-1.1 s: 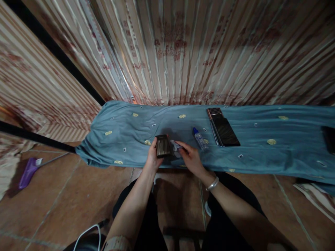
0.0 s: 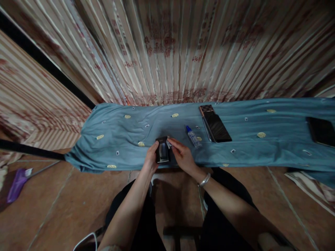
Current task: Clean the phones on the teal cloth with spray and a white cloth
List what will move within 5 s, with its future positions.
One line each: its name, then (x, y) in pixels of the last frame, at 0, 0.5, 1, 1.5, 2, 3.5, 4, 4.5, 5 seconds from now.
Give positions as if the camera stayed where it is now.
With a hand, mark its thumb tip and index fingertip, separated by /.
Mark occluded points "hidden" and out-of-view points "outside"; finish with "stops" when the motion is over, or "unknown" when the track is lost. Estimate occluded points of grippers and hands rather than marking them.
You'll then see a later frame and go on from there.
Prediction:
small black phone: (163, 150) (167, 157) (164, 151) (160, 154) (159, 147) (157, 146) (156, 145) (162, 147) (170, 155)
small white cloth: (169, 144) (172, 144) (173, 142) (161, 143) (159, 147) (159, 149) (161, 149) (166, 144) (170, 143)
left hand: (160, 139)/(163, 142) (169, 146)/(166, 142) (163, 140)/(166, 142) (157, 141)/(163, 141) (155, 141)/(162, 142) (155, 138)/(159, 141) (150, 139)/(158, 135) (157, 138)/(164, 138) (169, 143)/(173, 145)
right hand: (172, 147)/(165, 140) (177, 145)/(167, 143) (176, 141)/(170, 137) (164, 155)/(157, 142) (159, 165)/(155, 147) (160, 164)/(155, 148) (160, 166)/(157, 149) (166, 157)/(166, 140) (174, 147)/(166, 137)

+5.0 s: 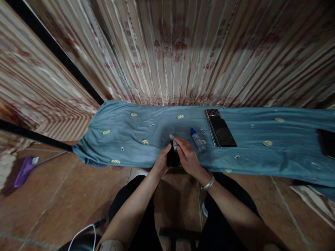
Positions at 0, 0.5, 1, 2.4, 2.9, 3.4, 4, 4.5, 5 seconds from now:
small black phone: (173, 155) (174, 153) (172, 148) (168, 147) (166, 146) (163, 146) (167, 144) (170, 143) (167, 144)
small white cloth: (174, 143) (177, 142) (176, 141) (171, 149) (174, 150) (169, 153) (173, 150) (175, 141) (171, 148)
left hand: (173, 143)/(177, 145) (175, 143)/(177, 141) (167, 140)/(173, 139) (164, 140)/(173, 139) (160, 139)/(167, 140) (160, 137)/(163, 138) (165, 140)/(163, 135) (168, 141)/(168, 136) (167, 140)/(164, 137)
right hand: (178, 147)/(171, 137) (182, 146)/(174, 137) (178, 149)/(173, 139) (175, 157)/(168, 149) (178, 155)/(171, 148) (171, 156)/(165, 149) (171, 152)/(168, 147) (174, 141)/(172, 136) (170, 152)/(168, 144)

